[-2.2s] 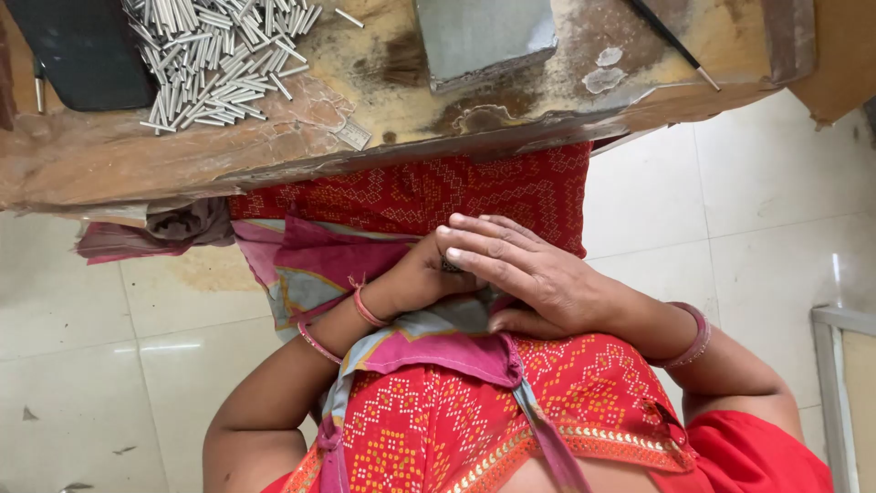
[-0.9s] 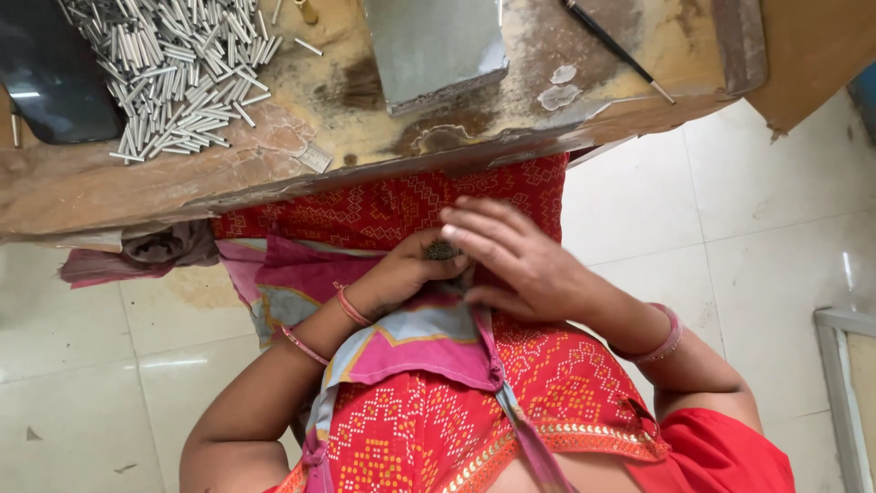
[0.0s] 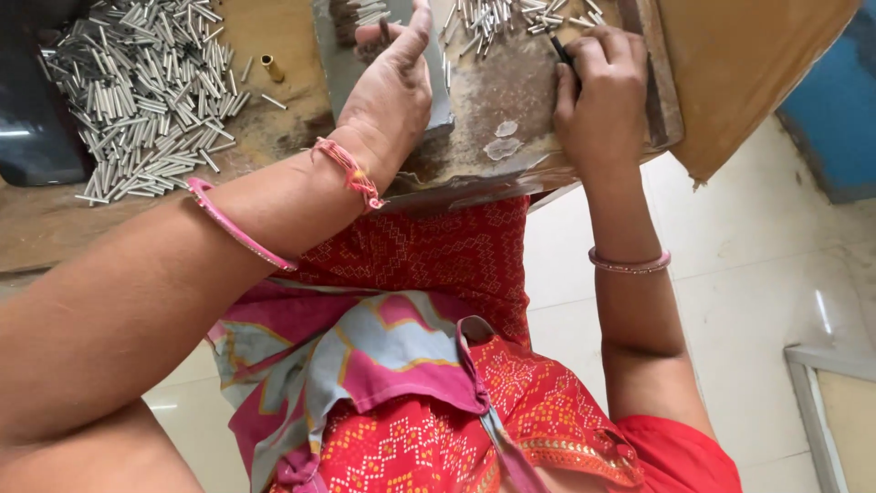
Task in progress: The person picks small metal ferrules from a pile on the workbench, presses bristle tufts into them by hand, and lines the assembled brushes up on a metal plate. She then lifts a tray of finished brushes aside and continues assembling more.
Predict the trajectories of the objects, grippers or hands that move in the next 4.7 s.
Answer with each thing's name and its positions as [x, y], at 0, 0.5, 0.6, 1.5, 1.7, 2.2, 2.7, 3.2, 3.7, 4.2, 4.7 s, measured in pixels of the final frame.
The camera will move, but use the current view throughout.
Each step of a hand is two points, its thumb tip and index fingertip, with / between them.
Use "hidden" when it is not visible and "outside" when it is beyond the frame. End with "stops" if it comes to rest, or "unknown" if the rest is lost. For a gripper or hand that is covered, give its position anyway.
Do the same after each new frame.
bundle of bristle-filled metal ferrules: [372, 30] [439, 63] [452, 70] [563, 125] [556, 96] [556, 96] [559, 83] [559, 80] [561, 82] [553, 82] [553, 83]
small bunch of brown-bristled brush heads: hidden outside outside [387, 22] stops
left hand: [379, 72]/[371, 43] [375, 60]/[386, 37] [377, 45]/[386, 27] [599, 147]/[566, 49] [532, 118]/[552, 55] [516, 160]/[521, 113] [523, 160]/[525, 144] [514, 167]/[526, 146] [507, 175]/[525, 152] [507, 174]/[530, 129] [512, 174]/[528, 145]
right hand: [574, 67]/[575, 48] [577, 61]/[584, 38] [571, 58]/[581, 41] [652, 68]/[643, 31] [609, 114]/[612, 77] [558, 137]/[558, 119] [552, 145]/[560, 130] [572, 116]/[573, 106] [573, 139]/[578, 128] [555, 152]/[557, 139] [563, 128]/[568, 119]

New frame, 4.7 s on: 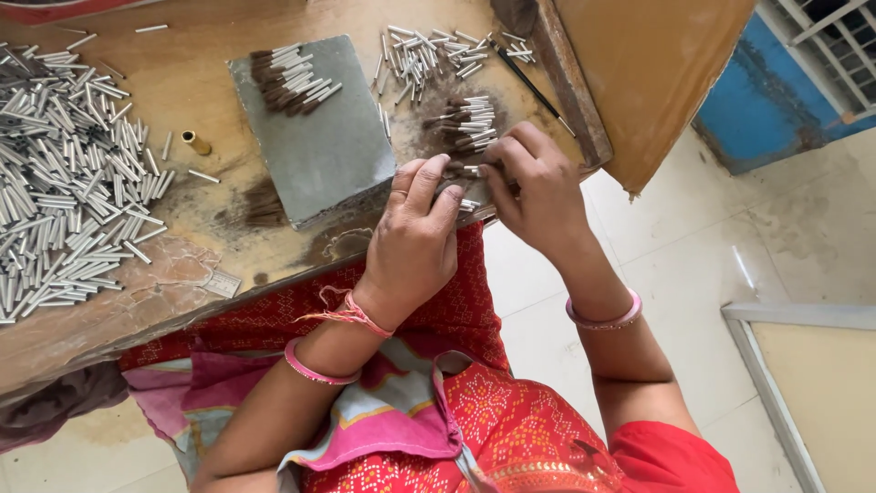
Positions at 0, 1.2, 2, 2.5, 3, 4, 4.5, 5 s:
bundle of bristle-filled metal ferrules: [468, 137] [460, 143] [458, 147] [460, 143] [462, 150] [467, 155] [468, 138] [468, 147]
left hand: [448, 217]/[458, 188] [447, 219]/[462, 177] [450, 211]/[465, 166] [462, 214]/[469, 163] [458, 215]/[465, 171] [456, 214]/[462, 173] [463, 214]/[474, 168] [466, 214]/[473, 169]
right hand: [489, 166]/[492, 158] [486, 181]/[481, 171] [483, 182]/[479, 167] [490, 177]/[482, 161] [493, 153]/[491, 139] [491, 150]/[492, 139] [493, 137]/[489, 124] [494, 132]/[493, 116]

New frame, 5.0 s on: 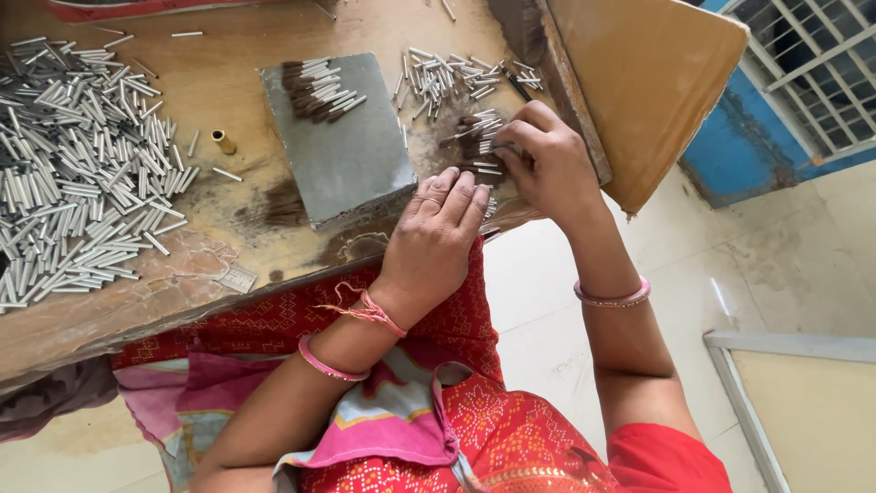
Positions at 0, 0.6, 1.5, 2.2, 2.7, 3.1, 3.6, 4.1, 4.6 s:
bundle of bristle-filled metal ferrules: [482, 162] [482, 164] [480, 169] [481, 170] [483, 168] [487, 181] [484, 166] stops
right hand: [500, 151]/[500, 136] [501, 160]/[503, 150] [494, 180]/[490, 168] [513, 144]/[512, 133] [492, 161]/[501, 150] [495, 175]/[494, 162] [507, 156]/[511, 136] [508, 139]/[494, 122] [500, 145]/[504, 137]

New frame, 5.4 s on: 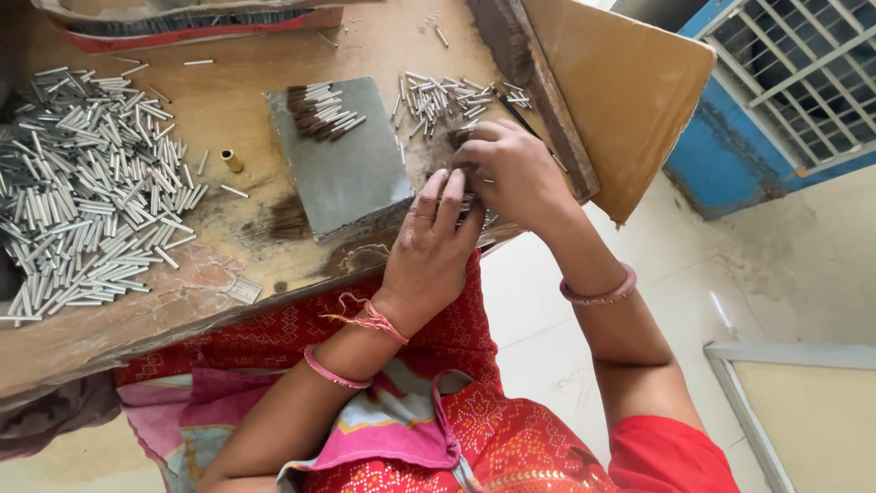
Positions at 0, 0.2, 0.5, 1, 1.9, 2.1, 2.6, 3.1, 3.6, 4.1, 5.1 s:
bundle of bristle-filled metal ferrules: [469, 205] [464, 206] [478, 198] [478, 193] [480, 184] [481, 186] [482, 192] [482, 187] [483, 193] [480, 194] [478, 185]
small bunch of brown-bristled brush heads: [327, 119] [327, 119] [327, 119] [327, 119] [327, 119] [327, 119] [327, 119] [327, 119] [327, 119] [326, 111] [349, 135]
right hand: [470, 169]/[463, 149] [452, 170]/[445, 157] [479, 135]/[490, 131] [499, 162]/[492, 139] [498, 148]/[498, 137] [500, 153]/[502, 141] [487, 138]/[482, 124] [494, 144]/[486, 130] [429, 123]/[428, 112] [366, 124]/[357, 103] [372, 146]/[357, 122]

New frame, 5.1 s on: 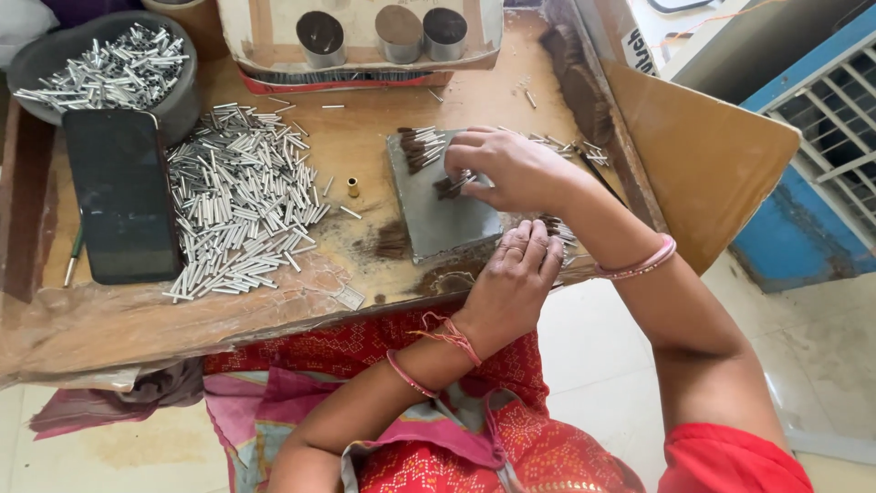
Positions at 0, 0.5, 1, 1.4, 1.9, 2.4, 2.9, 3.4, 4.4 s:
bundle of bristle-filled metal ferrules: [558, 236] [561, 266] [565, 246] [567, 238] [570, 243] [567, 272] [540, 274] [459, 432] hidden
small bunch of brown-bristled brush heads: [456, 183] [455, 173] [565, 207] hidden hidden hidden hidden hidden hidden
left hand: [545, 275]/[552, 235] [539, 282]/[551, 247] [538, 278]/[557, 226] [551, 266]/[566, 213] [568, 301]/[572, 188] [564, 279]/[573, 231] [570, 280]/[554, 266] [480, 462]/[484, 431] [452, 435]/[457, 416]
right hand: [468, 194]/[459, 173] [465, 183]/[455, 166] [576, 212]/[574, 201] [592, 196]/[580, 183] [631, 188]/[602, 155] [603, 225]/[586, 187] [590, 234]/[582, 213] [498, 393]/[485, 343] outside/[425, 424]

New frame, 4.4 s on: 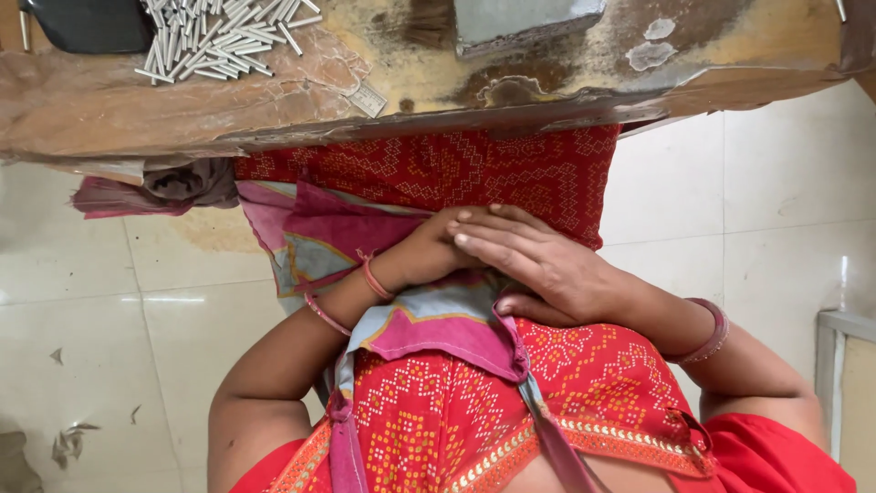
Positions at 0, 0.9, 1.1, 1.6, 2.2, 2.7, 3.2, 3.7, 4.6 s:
bundle of bristle-filled metal ferrules: hidden outside outside [468, 6] [486, 3] outside outside outside outside
left hand: [491, 258]/[501, 241] outside outside [483, 0]/outside [493, 12]/outside outside outside outside outside
right hand: [496, 313]/[463, 233] [603, 73]/[604, 55] outside outside outside outside outside outside outside

